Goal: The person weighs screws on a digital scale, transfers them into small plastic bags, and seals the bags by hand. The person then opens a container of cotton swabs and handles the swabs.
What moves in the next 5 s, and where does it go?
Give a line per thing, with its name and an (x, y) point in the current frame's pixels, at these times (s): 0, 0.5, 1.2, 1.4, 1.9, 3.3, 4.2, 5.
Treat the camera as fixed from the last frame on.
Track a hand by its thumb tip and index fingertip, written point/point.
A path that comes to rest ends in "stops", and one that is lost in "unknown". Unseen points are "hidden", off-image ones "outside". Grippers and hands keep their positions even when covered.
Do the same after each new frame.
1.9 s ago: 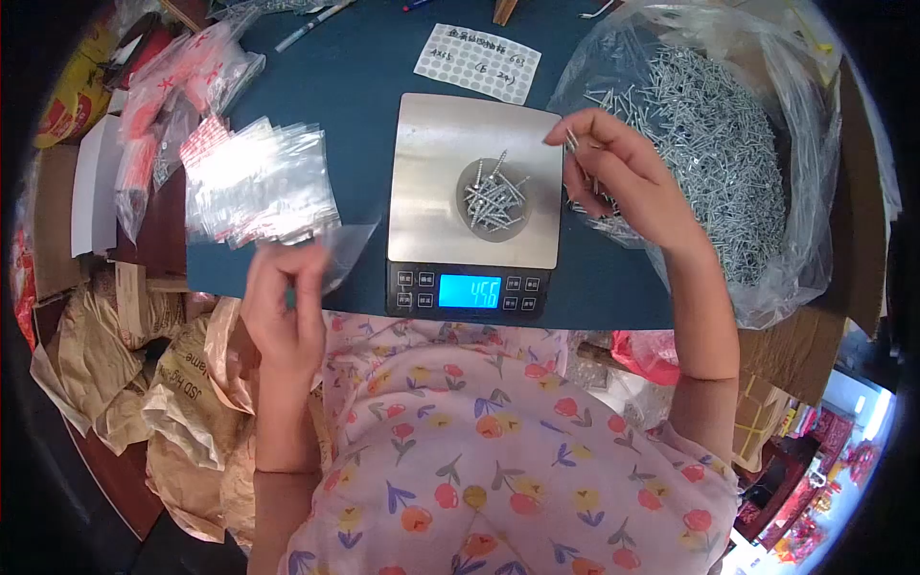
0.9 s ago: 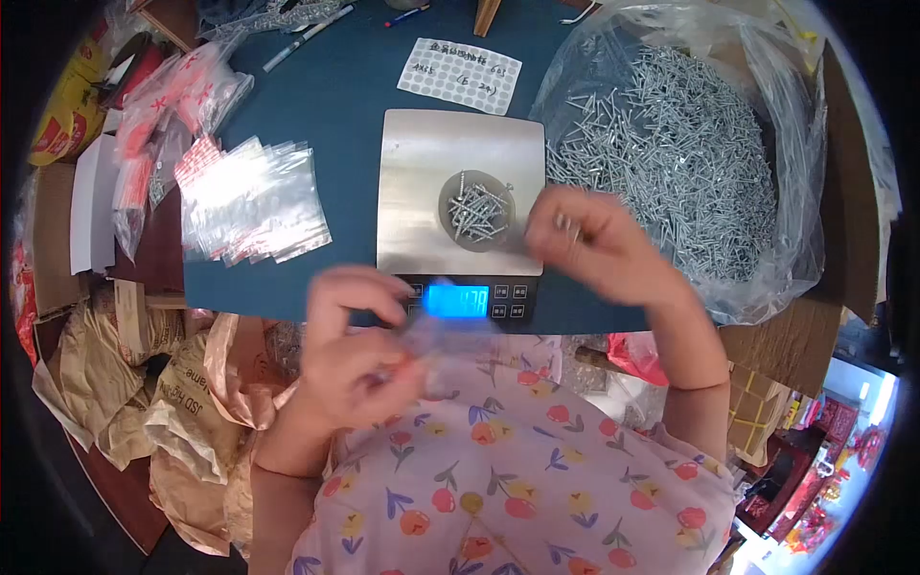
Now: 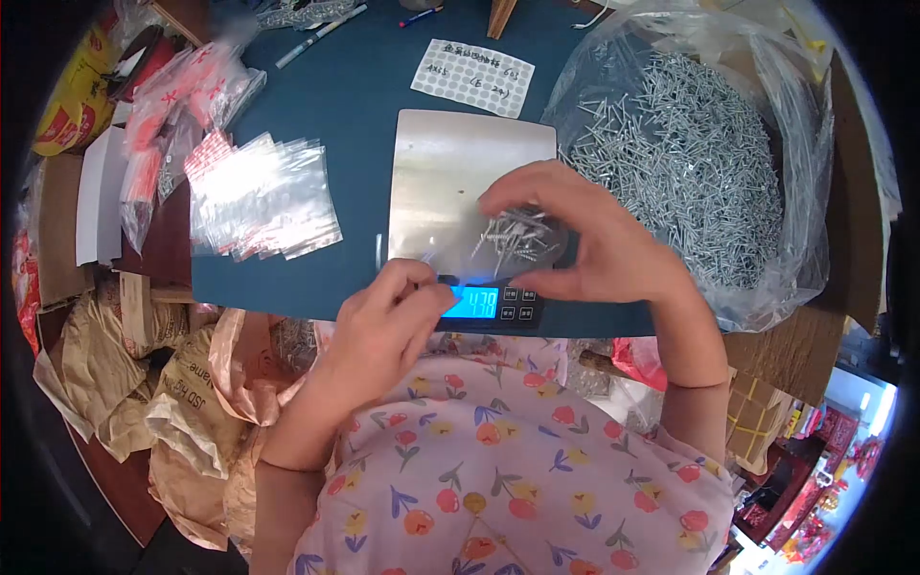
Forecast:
small translucent plastic cup: (520, 239) (516, 282) (496, 209) stops
small clear zip bag: (420, 262) (453, 277) (437, 274) (465, 334) (488, 351) hidden hidden hidden
batch of silver screws: (517, 237) (483, 254) (433, 278) (461, 338) hidden hidden hidden hidden
left hand: (434, 310)/(443, 303) (469, 311)/(487, 293) (417, 306)/(421, 301) (428, 350)/(441, 353) (472, 387)/(476, 374) (641, 540)/(696, 530) outside outside/(642, 557)
right hand: (524, 277)/(497, 206) (528, 320)/(465, 262) (506, 254)/(498, 188) (515, 334)/(520, 310) (507, 384)/(522, 372) (629, 210)/(618, 165) stops

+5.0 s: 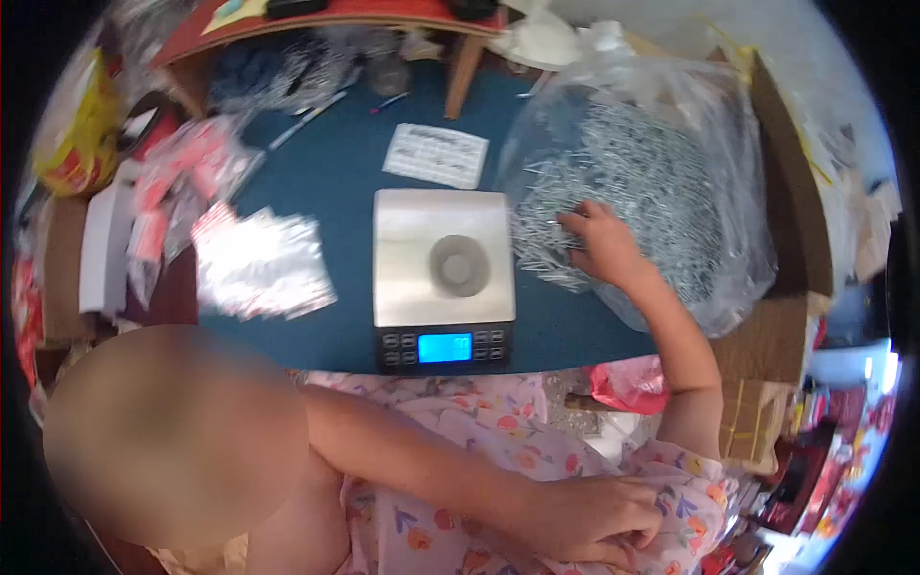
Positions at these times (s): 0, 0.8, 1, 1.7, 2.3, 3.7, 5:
left hand: (626, 561)/(636, 540) (660, 558)/(666, 538) (649, 560)/(654, 540) (600, 544)/(597, 524) (585, 539)/(589, 520) (640, 550)/(657, 534) (354, 359)/(352, 354)
right hand: (581, 255)/(563, 218) (584, 250)/(564, 216) (583, 251)/(562, 216) (584, 255)/(566, 219) (584, 256)/(564, 219) (583, 255)/(564, 220) (575, 204)/(566, 183)

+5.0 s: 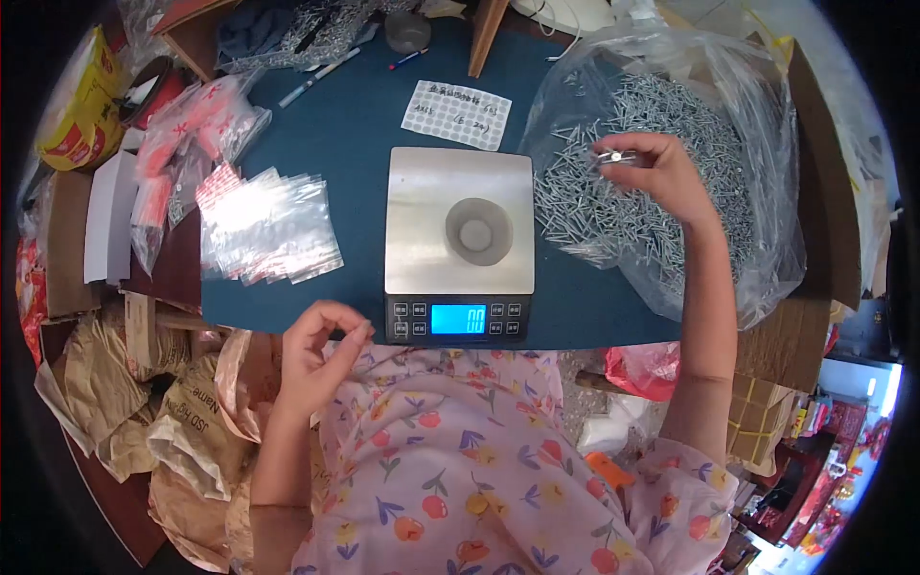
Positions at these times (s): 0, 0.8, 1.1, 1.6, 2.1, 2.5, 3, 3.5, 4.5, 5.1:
small translucent plastic cup: (479, 231) (479, 231) (479, 231) (479, 231) (479, 231) (479, 231) (479, 231) (479, 231) (520, 270) (488, 233)
small clear zip bag: hidden (305, 227) (305, 227) (306, 243) (355, 287) (408, 321) (471, 367) (383, 286) (455, 283) (469, 332)
batch of silver screws: (617, 158) (469, 234) (469, 234) (469, 234) (469, 234) (469, 234) (469, 234) (469, 234) (452, 287) (461, 339)
left hand: (359, 329)/(356, 324) (318, 301)/(317, 289) (317, 278)/(324, 255) (305, 267)/(312, 251) (323, 300)/(330, 292) (415, 353)/(403, 330) (470, 413)/(477, 384) (375, 338)/(361, 329) (452, 325)/(464, 313) (445, 360)/(442, 349)
right hand: (606, 174)/(597, 150) (600, 185)/(592, 173) (615, 172)/(615, 165) (606, 182)/(607, 164) (514, 216)/(516, 203) (515, 248)/(514, 241) (498, 377)/(491, 367) (575, 205)/(584, 167) (527, 299)/(492, 242) (505, 329)/(505, 308)

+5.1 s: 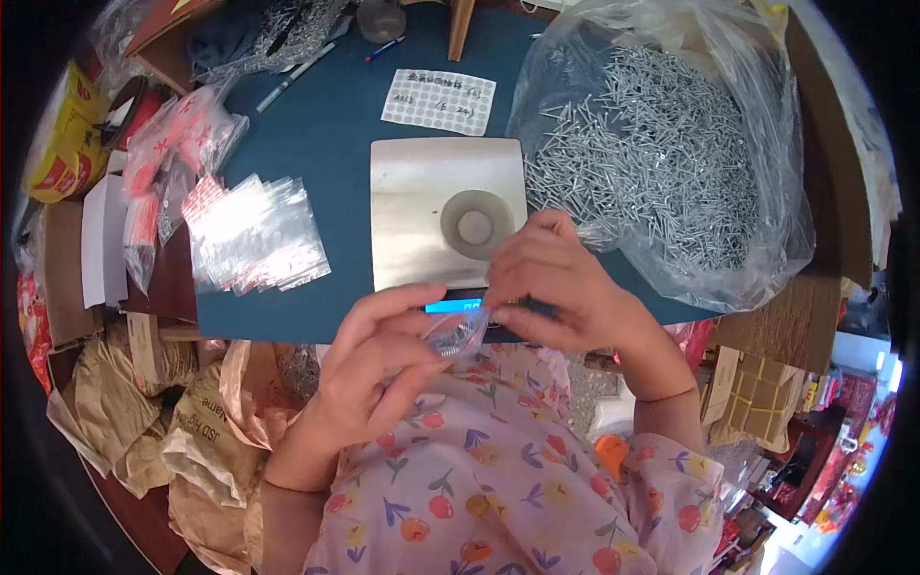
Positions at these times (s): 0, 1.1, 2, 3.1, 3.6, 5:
small clear zip bag: (457, 335) (391, 355) hidden hidden hidden hidden
batch of silver screws: (451, 341) (385, 356) hidden hidden hidden hidden
batch of silver screws: hidden hidden (589, 149) (600, 141) (468, 225) (468, 225)
left hand: (435, 365)/(431, 354) (365, 395)/(345, 388) (303, 338)/(291, 319) (315, 321)/(306, 309) (326, 318)/(319, 304) (301, 274)/(301, 254)
right hand: (498, 327)/(496, 306) (524, 305)/(513, 270) (588, 166)/(574, 141) (589, 156)/(585, 136) (489, 236)/(462, 212) (559, 226)/(569, 210)

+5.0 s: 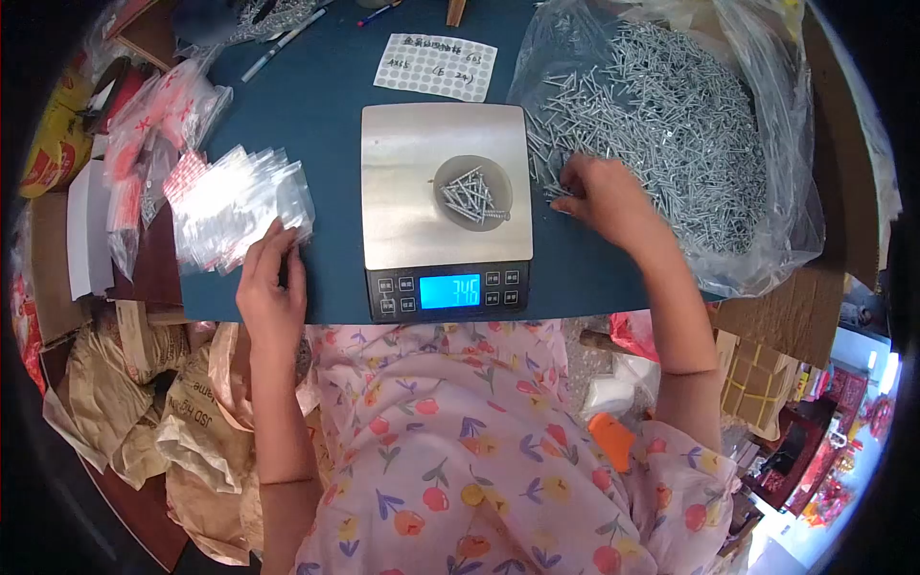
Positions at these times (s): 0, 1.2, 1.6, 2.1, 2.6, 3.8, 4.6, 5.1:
small translucent plastic cup: (473, 193) (473, 193) (473, 193) (473, 193) (473, 193) (493, 204) (449, 208) (450, 203)
small clear zip bag: (283, 208) (311, 268) (346, 271) (352, 295) (499, 371) (420, 226) (348, 310) (371, 395)
pinch of silver screws: hidden (558, 146) (535, 165) hidden hidden hidden hidden hidden
left hand: (287, 251)/(287, 229) (296, 291)/(288, 293) (307, 282)/(314, 269) (319, 295)/(329, 275) (486, 400)/(500, 378) (432, 284)/(436, 268) (355, 347)/(362, 317) (388, 393)/(377, 375)
right hand: (562, 199)/(573, 183) (558, 160)/(547, 142) (545, 170)/(532, 157) (592, 141)/(589, 111) (519, 377)/(513, 361) (496, 241)/(440, 183) (461, 276)/(438, 203) (417, 375)/(407, 374)

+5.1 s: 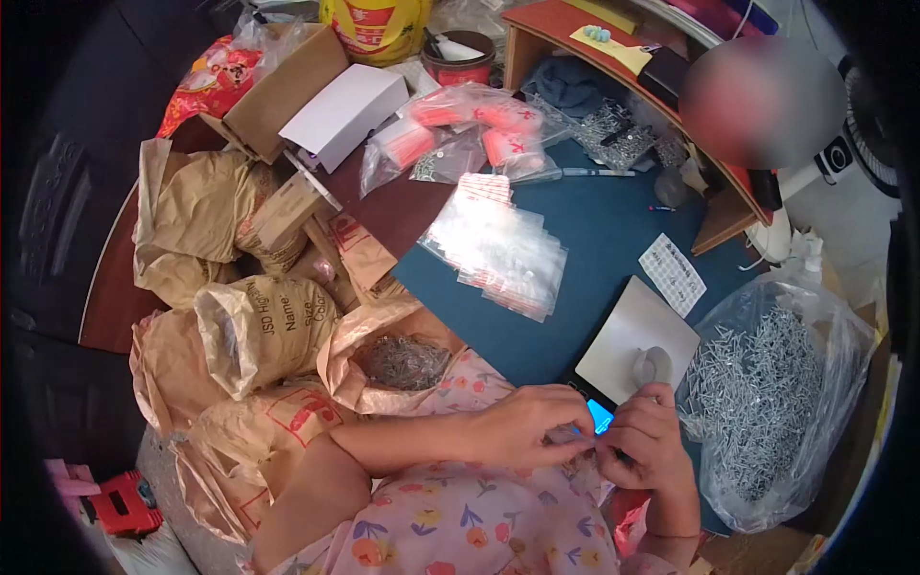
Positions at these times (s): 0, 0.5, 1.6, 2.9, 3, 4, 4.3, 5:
small clear zip bag: (592, 440) (598, 465) hidden hidden hidden hidden hidden hidden
round container of cotton swabs: hidden hidden hidden (734, 455) (734, 455) (750, 405) (617, 330) (572, 303)
left hand: (578, 448)/(583, 434) (571, 458)/(572, 451) (504, 377)/(511, 356) (531, 380)/(539, 367) (531, 380)/(537, 368) (571, 404)/(594, 367) (586, 381)/(592, 267) (563, 351)/(561, 253)
right hand: (599, 448)/(608, 442) (586, 469)/(615, 465) (701, 408)/(723, 382) (740, 409)/(761, 375) (749, 425)/(773, 391) (726, 450)/(789, 377) (619, 386)/(653, 262) (583, 356)/(587, 244)

